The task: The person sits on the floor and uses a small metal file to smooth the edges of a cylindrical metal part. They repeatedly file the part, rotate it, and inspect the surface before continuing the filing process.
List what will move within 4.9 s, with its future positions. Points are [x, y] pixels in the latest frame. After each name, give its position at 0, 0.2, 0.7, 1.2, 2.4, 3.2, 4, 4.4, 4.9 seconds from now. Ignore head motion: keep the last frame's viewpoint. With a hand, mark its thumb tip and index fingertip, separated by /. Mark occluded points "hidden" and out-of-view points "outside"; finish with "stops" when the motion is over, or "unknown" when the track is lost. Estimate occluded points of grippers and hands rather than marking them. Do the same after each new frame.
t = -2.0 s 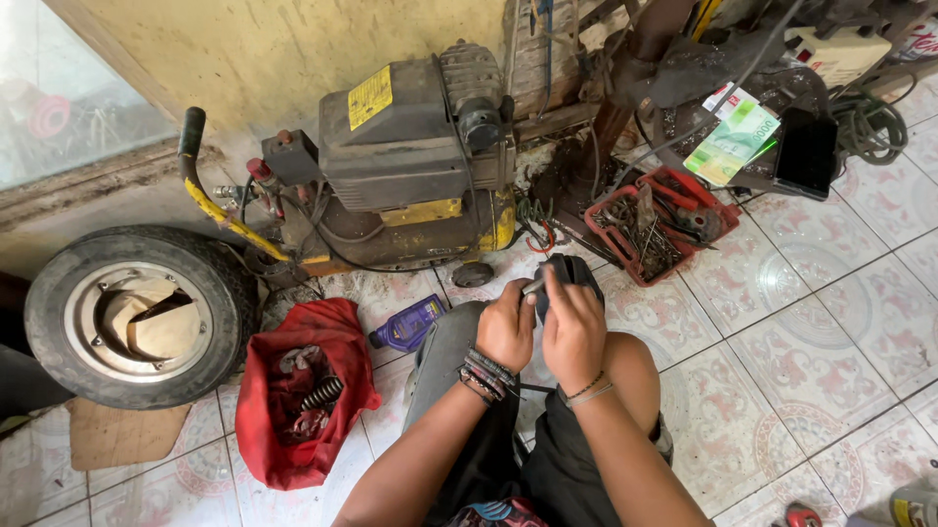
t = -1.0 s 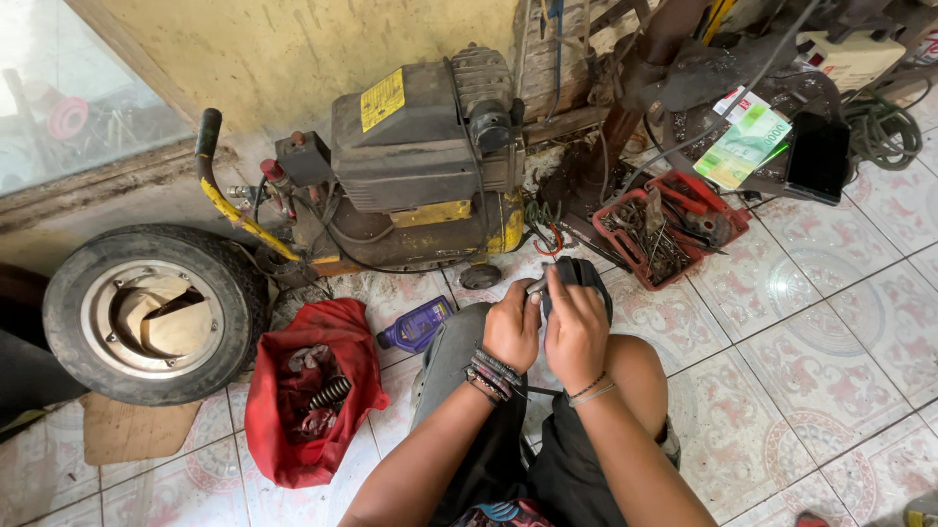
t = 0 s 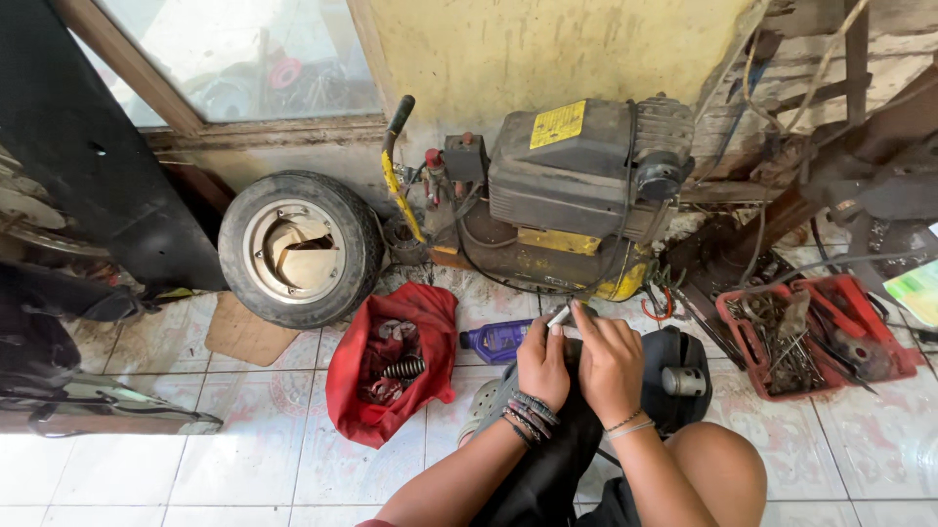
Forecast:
small flat metal file: [558, 316] [576, 326] [658, 326] [617, 309] [639, 312] [633, 310] stops
small cylindrical metal pin: [572, 332] [579, 336] [653, 337] [616, 320] [625, 323] [631, 332] [632, 329] [647, 328] [643, 326]
left hand: [552, 324]/[564, 317] [576, 332]/[581, 325] [643, 331]/[654, 324] [609, 316]/[617, 311] [623, 317]/[631, 315] [618, 313]/[629, 320] [612, 309]/[625, 324] [618, 312]/[629, 336] [613, 308]/[627, 332]
right hand: [590, 329]/[572, 303] [599, 337]/[584, 310] [665, 345]/[659, 316] [630, 329]/[620, 301] [639, 337]/[632, 310] [641, 335]/[631, 307] [644, 335]/[633, 305] [659, 330]/[654, 300] [655, 327]/[649, 301]

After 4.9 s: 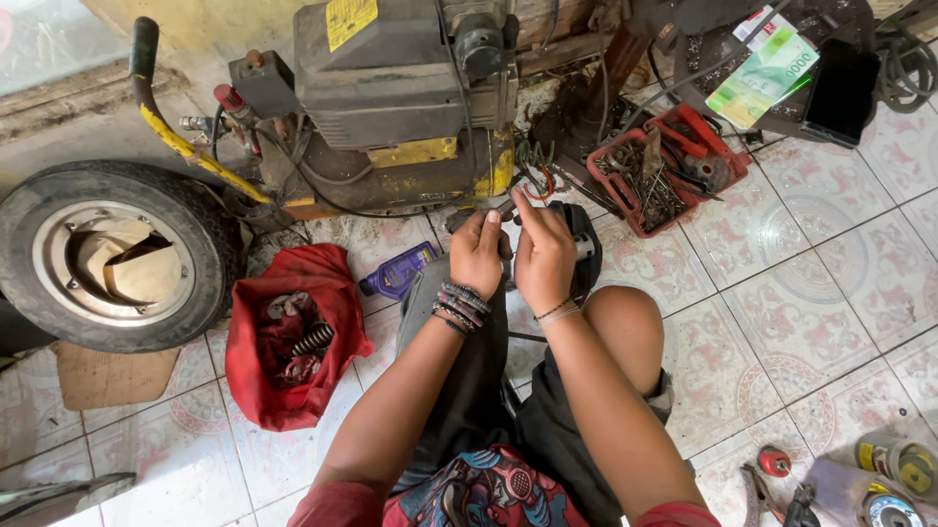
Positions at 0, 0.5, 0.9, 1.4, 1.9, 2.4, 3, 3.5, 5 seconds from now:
small flat metal file: [503, 208] [504, 206] [502, 206] [507, 206] [505, 207] [524, 216] [510, 208] [504, 208] [516, 219]
small cylindrical metal pin: [517, 220] [519, 220] [526, 218] [535, 216] [543, 214] [536, 215] [521, 220] [517, 226] hidden
left hand: [489, 210]/[510, 229] [488, 210]/[510, 227] [483, 211]/[499, 235] [487, 211]/[503, 231] [487, 211]/[510, 220] [505, 217]/[524, 236] [498, 215]/[511, 244] [495, 213]/[507, 246] [510, 230]/[509, 245]
right hand: [529, 217]/[515, 192] [532, 218]/[517, 190] [514, 232]/[494, 207] [516, 233]/[497, 205] [559, 214]/[557, 180] [539, 217]/[547, 182] [530, 221]/[523, 190] [527, 223]/[511, 196] [564, 210]/[554, 181]

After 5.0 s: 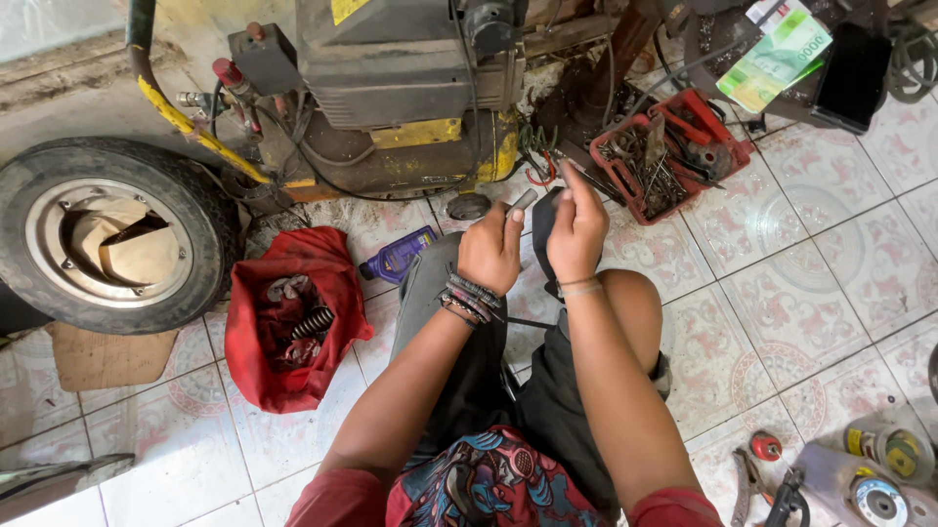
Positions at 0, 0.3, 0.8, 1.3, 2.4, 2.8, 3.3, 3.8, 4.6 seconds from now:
small flat metal file: [522, 202] [517, 192] [517, 198] [524, 205] [511, 199] [512, 197] [508, 196] [514, 200] [496, 203]
left hand: [516, 212]/[514, 228] [502, 200]/[514, 224] [506, 204]/[514, 226] [516, 216]/[513, 229] [496, 201]/[507, 239] [498, 200]/[509, 234] [491, 199]/[506, 232] [500, 201]/[510, 241] [487, 200]/[499, 234]
right hand: [570, 194]/[562, 163] [543, 200]/[528, 174] [550, 199]/[542, 174] [561, 194]/[554, 161] [534, 206]/[522, 174] [536, 203]/[525, 172] [551, 204]/[546, 169] [537, 213]/[523, 177] [511, 219]/[500, 185]

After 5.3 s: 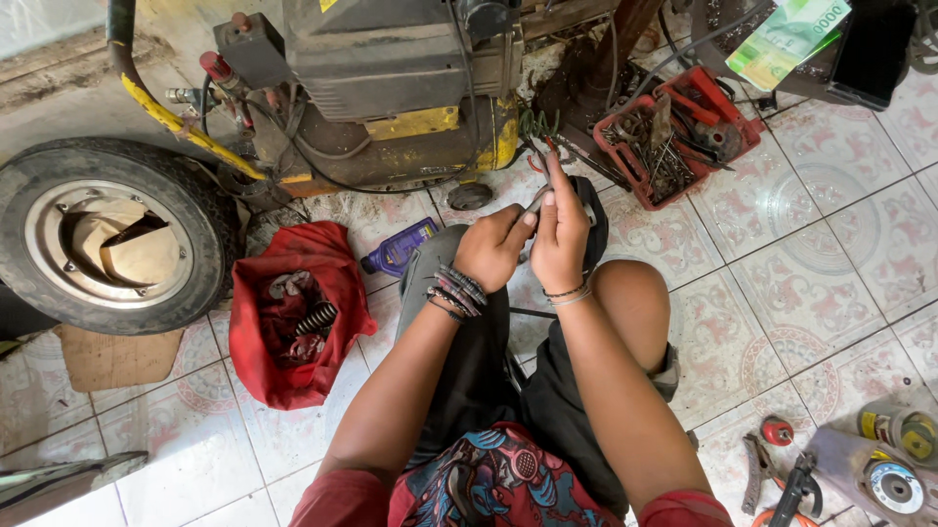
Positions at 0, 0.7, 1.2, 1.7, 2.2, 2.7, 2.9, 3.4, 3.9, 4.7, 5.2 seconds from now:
small flat metal file: [536, 201] [507, 191] [495, 192] [499, 190] [500, 186] [491, 178] [485, 186] [491, 181] [494, 182] [504, 180] [510, 187]
left hand: [527, 209]/[526, 238] [497, 199]/[504, 230] [492, 195]/[500, 230] [488, 197]/[495, 233] [490, 189]/[493, 224] [480, 176]/[483, 206] [489, 184]/[488, 212] [480, 178]/[479, 208] [485, 177]/[485, 206] [504, 182]/[501, 208] [509, 193]/[506, 217]
right hand: [555, 196]/[553, 161] [546, 193]/[529, 155] [506, 209]/[493, 173] [519, 198]/[509, 156] [543, 193]/[540, 151] [535, 193]/[534, 151] [502, 211]/[493, 171] [514, 196]/[507, 156] [528, 194]/[534, 151] [519, 193]/[520, 152] [529, 199]/[520, 161]

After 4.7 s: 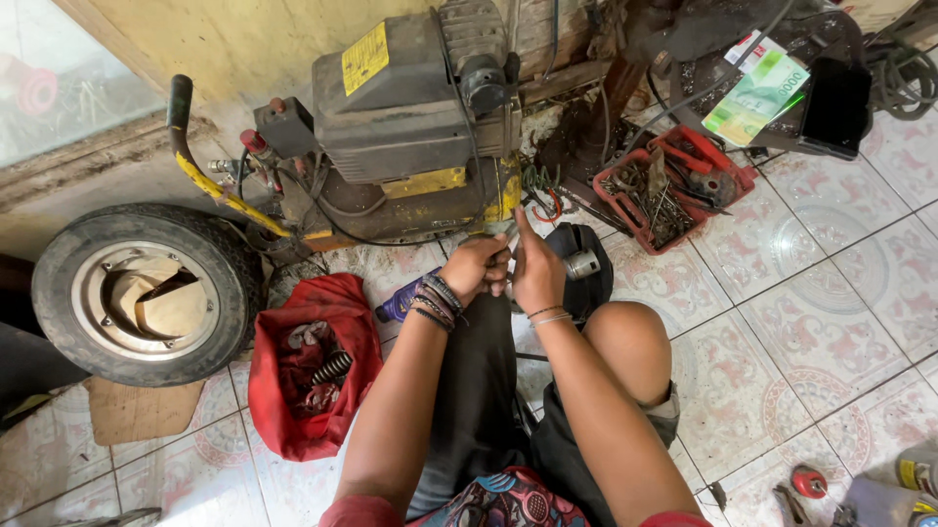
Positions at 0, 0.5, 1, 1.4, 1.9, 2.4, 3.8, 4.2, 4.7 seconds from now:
left hand: [508, 235]/[505, 259] [512, 244]/[510, 266] [493, 238]/[487, 263] [490, 238]/[485, 262] [491, 238]/[488, 263] [492, 235]/[488, 260] [503, 242]/[501, 267] [498, 241]/[499, 264] [492, 242]/[492, 266]
right hand: [522, 244]/[521, 208] [531, 250]/[522, 216] [538, 246]/[536, 216] [535, 248]/[533, 213] [541, 243]/[541, 210] [526, 256]/[523, 220] [518, 257]/[504, 223] [526, 253]/[520, 219] [522, 254]/[513, 214]

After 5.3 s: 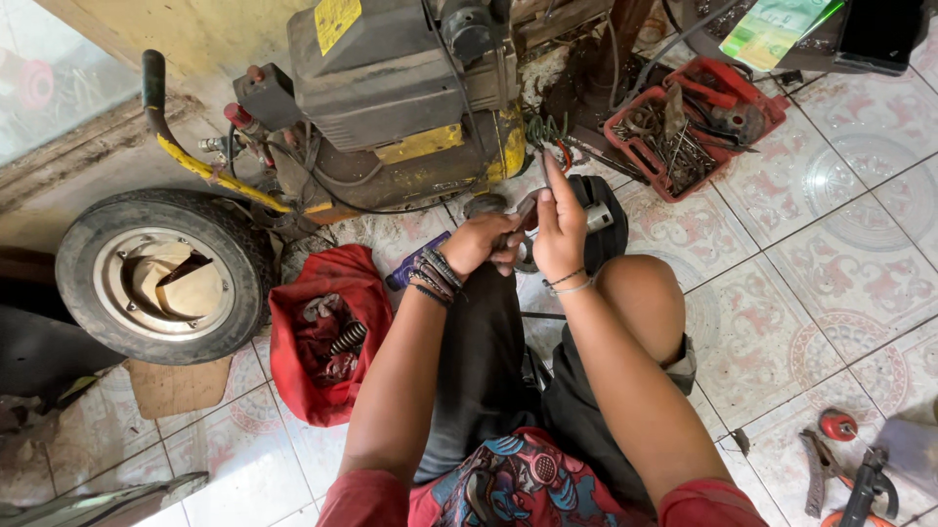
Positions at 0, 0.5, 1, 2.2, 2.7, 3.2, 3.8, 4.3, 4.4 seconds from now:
small flat metal file: [523, 209] [519, 202] [502, 194] [503, 193] [490, 188] [502, 192] [497, 194] stops
left hand: [520, 217]/[514, 234] [523, 210]/[525, 235] [504, 205]/[508, 229] [503, 202]/[511, 224] [489, 194]/[496, 214] [503, 203]/[507, 227] [496, 204]/[502, 227] stops
right hand: [552, 193]/[549, 154] [552, 189]/[545, 154] [534, 195]/[529, 156] [528, 211]/[513, 176] [525, 221]/[512, 188] [533, 215]/[521, 181] [528, 209]/[525, 164] [527, 208]/[522, 165] [517, 205]/[505, 164]

